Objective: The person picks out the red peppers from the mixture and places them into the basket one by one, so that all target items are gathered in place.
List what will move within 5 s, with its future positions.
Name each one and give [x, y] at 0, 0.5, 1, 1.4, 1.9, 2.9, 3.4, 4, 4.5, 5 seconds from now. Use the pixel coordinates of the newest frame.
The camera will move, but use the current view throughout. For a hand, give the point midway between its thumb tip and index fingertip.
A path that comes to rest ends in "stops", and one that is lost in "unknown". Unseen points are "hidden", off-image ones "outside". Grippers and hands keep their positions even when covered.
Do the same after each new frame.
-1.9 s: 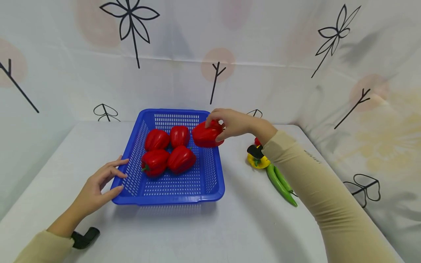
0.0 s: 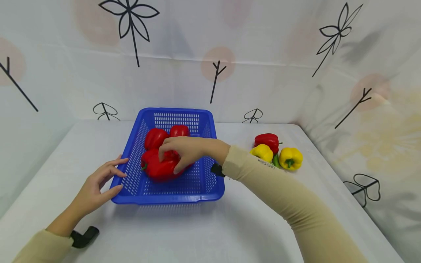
red bell pepper: [163, 167] [160, 180] [157, 174] stops
right hand: [173, 169] [168, 180] [164, 174] [164, 177] [167, 171] [183, 166] [197, 161] [217, 158] [232, 156] [245, 155]

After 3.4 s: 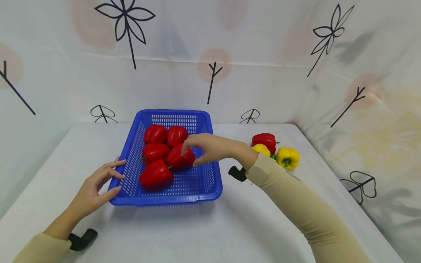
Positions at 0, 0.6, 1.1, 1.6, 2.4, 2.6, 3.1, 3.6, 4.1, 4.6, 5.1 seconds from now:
right hand: [194, 161] [214, 158] [229, 156] [242, 155] [259, 147] [262, 145] [269, 142] [272, 141] [272, 142] [272, 142] [272, 138]

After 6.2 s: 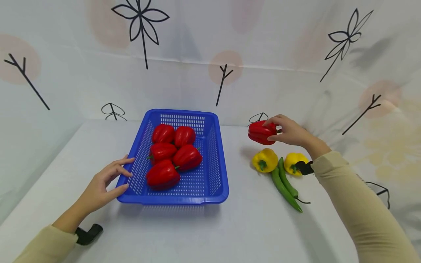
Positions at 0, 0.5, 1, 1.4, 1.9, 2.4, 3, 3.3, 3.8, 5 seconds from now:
red bell pepper: [262, 132] [251, 133] [243, 133] [235, 137] [224, 143] [212, 150] [197, 164] [192, 172] [190, 178] [192, 178]
right hand: [274, 133] [262, 134] [254, 135] [247, 139] [236, 146] [224, 152] [209, 163] [202, 171] [199, 177] [197, 164]

